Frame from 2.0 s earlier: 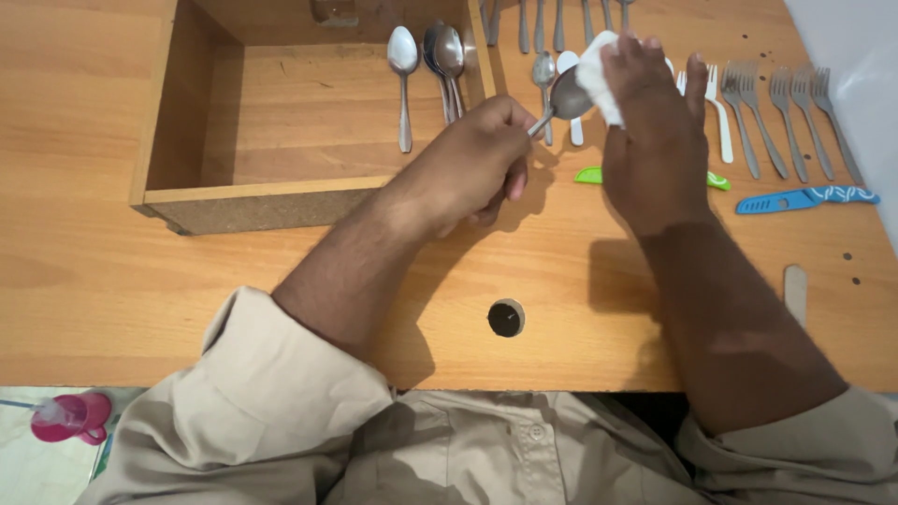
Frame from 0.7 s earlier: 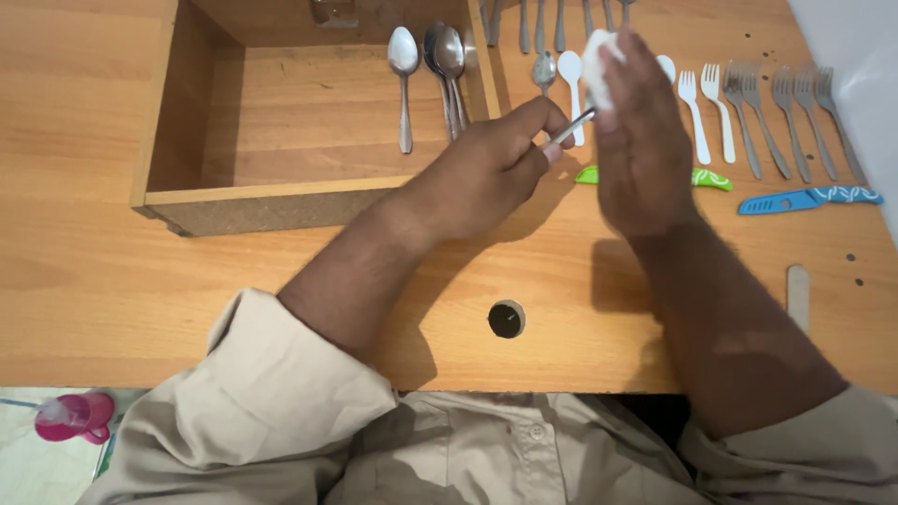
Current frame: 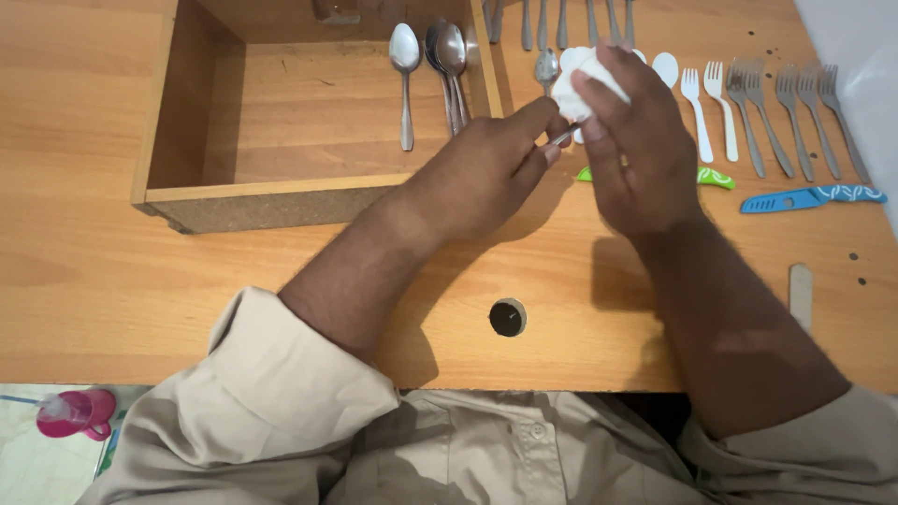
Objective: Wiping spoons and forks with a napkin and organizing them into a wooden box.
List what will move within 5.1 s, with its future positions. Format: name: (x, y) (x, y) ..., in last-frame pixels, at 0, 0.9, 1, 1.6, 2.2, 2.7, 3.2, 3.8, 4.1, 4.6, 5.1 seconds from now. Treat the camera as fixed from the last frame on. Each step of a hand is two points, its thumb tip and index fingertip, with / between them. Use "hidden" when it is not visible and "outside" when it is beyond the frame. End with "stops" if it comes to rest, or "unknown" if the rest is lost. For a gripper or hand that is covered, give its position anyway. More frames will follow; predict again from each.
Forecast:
metal spoon: (568, 132) (570, 104) (562, 113) (552, 108) (537, 127) (542, 115) (540, 120) (534, 121) (555, 109) (562, 122) (554, 101)
white paper napkin: (582, 81) (601, 67) (592, 81) (588, 92) (565, 105) (576, 87) (572, 98) (563, 93) (587, 83) stops
left hand: (550, 151)/(552, 139) (552, 118)/(567, 133) (549, 118)/(564, 130) (529, 134)/(564, 120) (531, 133)/(557, 129) (535, 125)/(562, 113) (537, 125)/(567, 114) (531, 129)/(557, 120) (526, 139)/(570, 114) (548, 140)/(574, 123) (537, 111)/(560, 94)
right hand: (587, 117)/(579, 78) (603, 112)/(600, 63) (594, 119)/(583, 81) (580, 122)/(585, 71) (600, 139)/(558, 93) (605, 126)/(572, 73) (592, 126)/(567, 83) (574, 133)/(556, 91) (589, 124)/(582, 67) (587, 126)/(582, 70) (599, 123)/(584, 70)

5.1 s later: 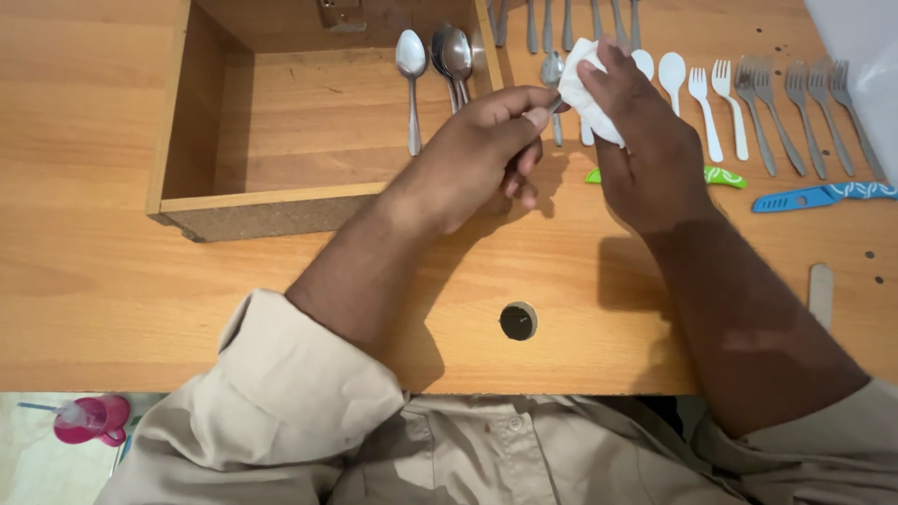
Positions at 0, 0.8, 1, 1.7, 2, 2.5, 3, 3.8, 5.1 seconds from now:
metal spoon: (554, 104) (537, 70) (542, 72) (551, 134) (562, 146) (566, 129) (467, 85) (415, 85) (422, 76)
white paper napkin: (585, 90) (506, 155) (506, 159) (568, 83) (581, 87) (618, 83) (624, 84) (610, 98) (602, 106)
left hand: (536, 114)/(560, 96) (466, 45)/(561, 80) (477, 49)/(566, 87) (537, 157)/(571, 139) (533, 178)/(579, 148) (520, 173)/(566, 145) (472, 62)/(500, 66) (407, 97)/(408, 110) (421, 92)/(415, 69)
right hand: (599, 125)/(583, 74) (529, 192)/(493, 150) (531, 190)/(490, 153) (581, 132)/(570, 71) (579, 131)/(576, 72) (606, 118)/(618, 64) (625, 109)/(622, 72) (618, 121)/(610, 91) (609, 127)/(600, 99)

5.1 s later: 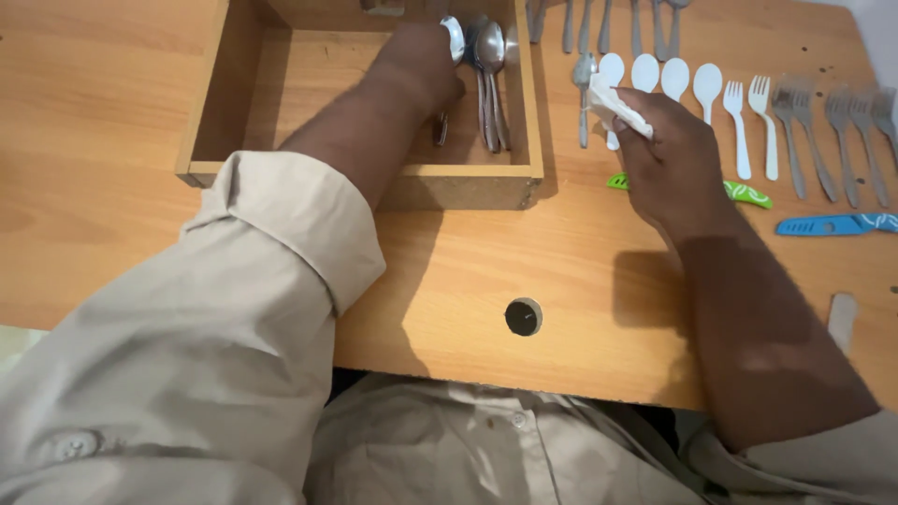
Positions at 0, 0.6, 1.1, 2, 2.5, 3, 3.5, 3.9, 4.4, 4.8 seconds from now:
white paper napkin: (619, 107) (605, 144) (596, 158) (608, 131) (602, 127) (589, 117) (568, 106) (573, 127) (583, 109) (669, 60)
metal spoon: (675, 20) (675, 20) (675, 20) (685, 6) (689, 0) outside (608, 28) (583, 63) (499, 55) (550, 57)
left hand: (446, 83)/(443, 60) (570, 145)/(559, 141) (563, 156)/(556, 151) (569, 134)/(565, 131) (564, 130)/(559, 129) (555, 114)/(543, 127) (536, 109)/(537, 103) (562, 104)/(567, 83) (502, 46)/(507, 70) (540, 85)/(572, 66)
right hand: (624, 128)/(617, 99) (595, 169)/(613, 128) (771, 36)/(758, 36) (684, 27)/(696, 14) (695, 27)/(713, 20) outside/(716, 0) (616, 91)/(620, 85) (597, 109)/(598, 112) (595, 125)/(608, 52) (677, 75)/(679, 51)

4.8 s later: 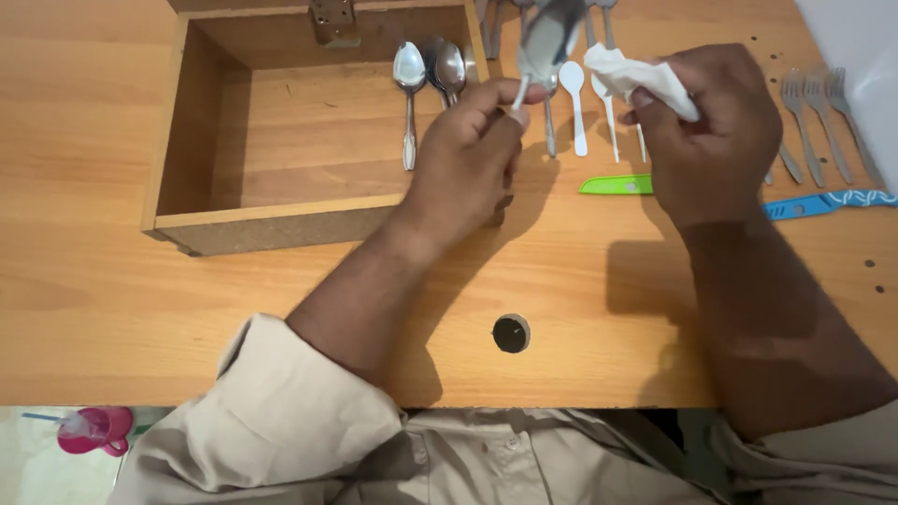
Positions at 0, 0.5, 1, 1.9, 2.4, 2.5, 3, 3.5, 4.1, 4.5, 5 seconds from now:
white paper napkin: (638, 80) (574, 87) (561, 107) (556, 104) (563, 104) (573, 88) (563, 101) (554, 103) (523, 133) (498, 171) (492, 199)
metal spoon: (525, 87) (540, 120) (559, 88) (555, 99) (555, 96) (539, 129) (555, 102) (539, 137) (534, 90) (527, 93) (525, 107)
left hand: (517, 115)/(546, 92) (532, 145)/(557, 126) (528, 141)/(557, 145) (531, 153)/(533, 170) (528, 142)/(549, 153) (527, 148)/(562, 129) (530, 145)/(540, 165) (527, 152)/(535, 169) (493, 99)/(534, 136) (482, 76)/(559, 108) (477, 83)/(552, 95)
right hand: (647, 93)/(648, 72) (588, 126)/(565, 99) (575, 140)/(556, 109) (581, 139)/(559, 115) (593, 153)/(563, 114) (600, 136)/(575, 99) (597, 140)/(565, 107) (579, 147)/(551, 110) (544, 170)/(518, 142) (518, 204)/(487, 181) (518, 231)/(478, 215)

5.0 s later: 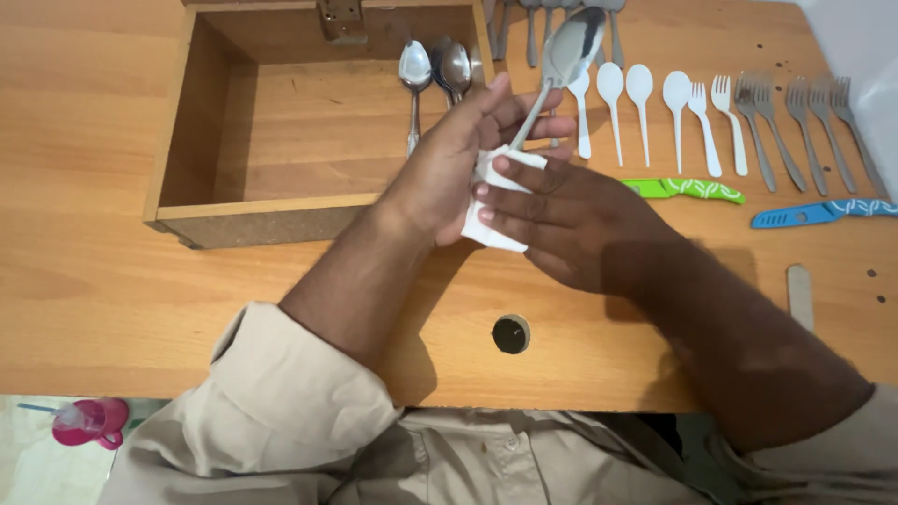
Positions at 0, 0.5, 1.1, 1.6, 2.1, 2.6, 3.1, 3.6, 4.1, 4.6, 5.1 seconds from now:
white paper napkin: (500, 199) (558, 120) (569, 105) (596, 87) (667, 54) (589, 94) (612, 68) (603, 85) (607, 81) (590, 100) (600, 90)
metal spoon: (536, 109) (575, 81) (542, 144) (556, 136) (541, 86) (556, 132) (574, 123) (575, 136) (570, 122) (555, 130) (559, 123)
left hand: (489, 84)/(562, 99) (545, 161)/(572, 127) (534, 162)/(565, 150) (533, 163)/(566, 146) (519, 113)/(547, 100) (546, 138)/(563, 140) (546, 150)/(561, 141) (547, 155)/(555, 146) (549, 136)/(561, 147) (542, 133)/(560, 145) (539, 130)/(565, 141)
right hand: (524, 232)/(486, 215) (584, 156)/(550, 122) (592, 150)/(563, 112) (615, 132)/(594, 91) (684, 82)/(672, 43) (597, 128)/(580, 99) (603, 125)/(614, 64) (590, 133)/(604, 80) (604, 118)/(604, 81) (568, 148)/(578, 110) (589, 134)/(592, 99)

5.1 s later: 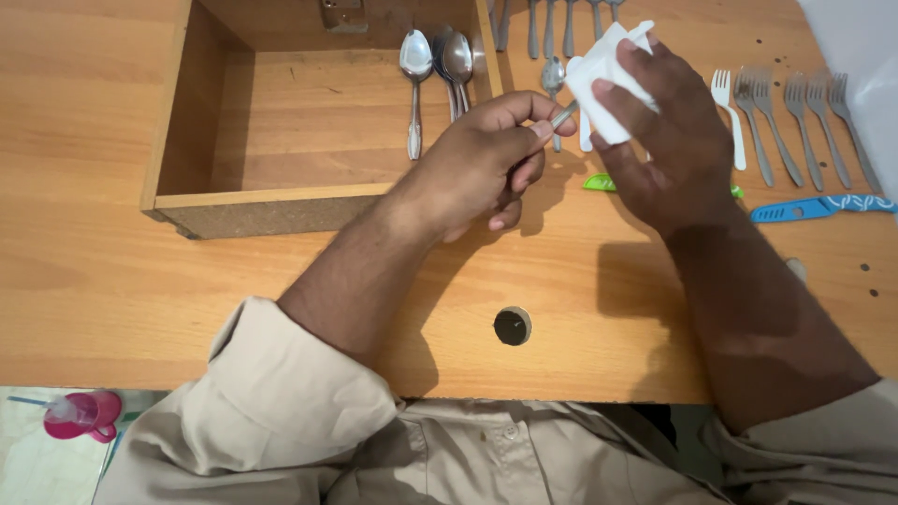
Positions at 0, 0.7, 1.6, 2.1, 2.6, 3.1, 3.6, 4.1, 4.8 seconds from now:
white paper napkin: (606, 81) (590, 85) (610, 60) (528, 139) (513, 150) (589, 75) (580, 85) (617, 65) (621, 80)
metal spoon: (564, 115) (552, 116) (574, 109) (555, 68) (539, 67) (543, 122) (556, 138) (578, 118) (558, 104)
left hand: (544, 122)/(570, 134) (540, 115)/(564, 131) (551, 130)/(564, 139) (513, 74)/(553, 98) (483, 59)/(555, 67) (546, 142)/(572, 111) (554, 147)/(567, 160) (553, 143)/(585, 132) (541, 129)/(560, 124)
right hand: (594, 127)/(598, 90) (575, 142)/(577, 100) (598, 114)/(608, 58) (525, 172)/(510, 146) (514, 193)/(491, 161) (595, 126)/(573, 83) (569, 133)/(564, 90) (592, 123)/(616, 54) (631, 96)/(615, 69)

